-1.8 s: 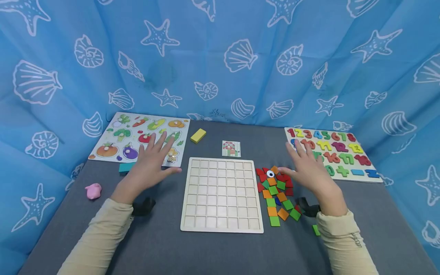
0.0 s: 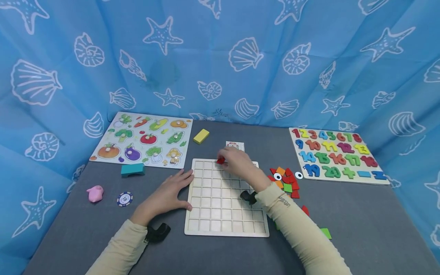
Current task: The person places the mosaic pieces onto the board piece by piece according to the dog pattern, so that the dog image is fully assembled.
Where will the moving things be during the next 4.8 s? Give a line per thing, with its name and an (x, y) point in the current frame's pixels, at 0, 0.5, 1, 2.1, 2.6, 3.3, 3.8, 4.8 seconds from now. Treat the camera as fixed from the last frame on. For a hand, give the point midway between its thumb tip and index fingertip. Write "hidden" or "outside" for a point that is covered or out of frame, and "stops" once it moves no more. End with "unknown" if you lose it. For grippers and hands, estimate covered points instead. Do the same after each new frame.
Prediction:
red quarter-circle tile: (220, 160) (208, 163) stops
orange square tile: (280, 170) (280, 170) (280, 170) (272, 161) (223, 163) (217, 165) stops
right hand: (225, 163) (211, 166) (233, 164) (273, 163) (227, 164) (226, 165) (287, 167) (288, 169)

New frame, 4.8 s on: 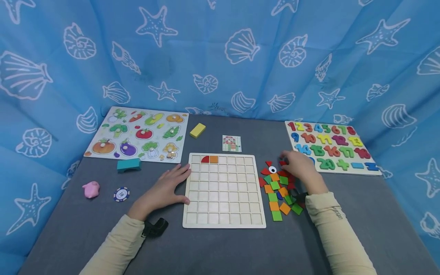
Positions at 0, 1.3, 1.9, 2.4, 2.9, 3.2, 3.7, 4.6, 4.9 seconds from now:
red quarter-circle tile: (283, 163) (222, 159) stops
red quarter-circle tile: (265, 172) (265, 172) (265, 172) (264, 171) (266, 169) (265, 168) (226, 158) (196, 167) (196, 167)
right hand: (284, 163) (224, 161) (265, 164) (266, 169) (268, 166) (268, 168) (228, 162) (201, 168) (201, 168)

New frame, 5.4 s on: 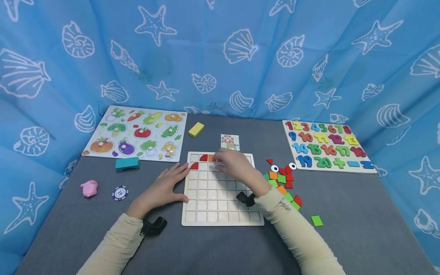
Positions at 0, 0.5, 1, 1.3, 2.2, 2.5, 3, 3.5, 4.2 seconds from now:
green square tile: (273, 176) (272, 175) (240, 173) (197, 174) (193, 174) stops
red quarter-circle tile: hidden hidden hidden (275, 183) (275, 183) (274, 182) (272, 181) (217, 179) (190, 184)
right hand: (219, 166) (276, 185) (243, 176) (201, 174) (231, 170) (274, 180) (274, 183) (221, 181) (195, 183)

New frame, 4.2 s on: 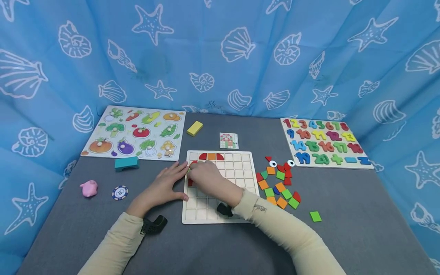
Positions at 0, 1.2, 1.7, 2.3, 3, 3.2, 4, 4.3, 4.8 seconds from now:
round eye tile: (273, 163) (273, 162) (244, 160) (202, 164) stops
red triangle tile: (268, 158) (268, 158) (268, 158) (268, 158) (268, 158) (268, 158) (263, 158) (224, 161) (210, 165)
right hand: (195, 181) (274, 163) (244, 162) (204, 164) (261, 155) (268, 157) (265, 159) (229, 162) (214, 166)

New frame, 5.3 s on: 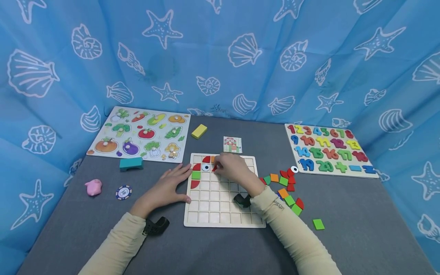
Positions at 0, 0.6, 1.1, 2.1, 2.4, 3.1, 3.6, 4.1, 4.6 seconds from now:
round eye tile: (294, 169) (294, 169) (294, 168) (224, 167) stops
right hand: (218, 170) (258, 162) (297, 170) (227, 169) (226, 170) (243, 164) (283, 176) (268, 182) (264, 182)

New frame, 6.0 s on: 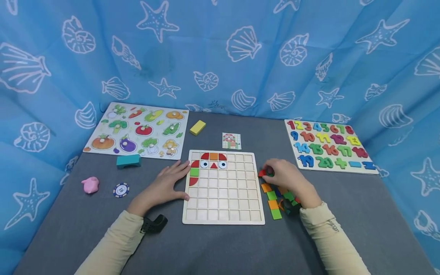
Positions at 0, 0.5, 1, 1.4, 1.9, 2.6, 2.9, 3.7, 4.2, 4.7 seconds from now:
red quarter-circle tile: (261, 173) (209, 173) (204, 173) stops
red quarter-circle tile: (286, 167) (286, 167) (286, 167) (286, 167) (287, 167) (287, 166) (286, 165) (209, 178) (203, 181) (204, 181)
right hand: (265, 175) (216, 174) (209, 175) (217, 173) (263, 169) (290, 168) (289, 167) (213, 179) (207, 183) (249, 166)

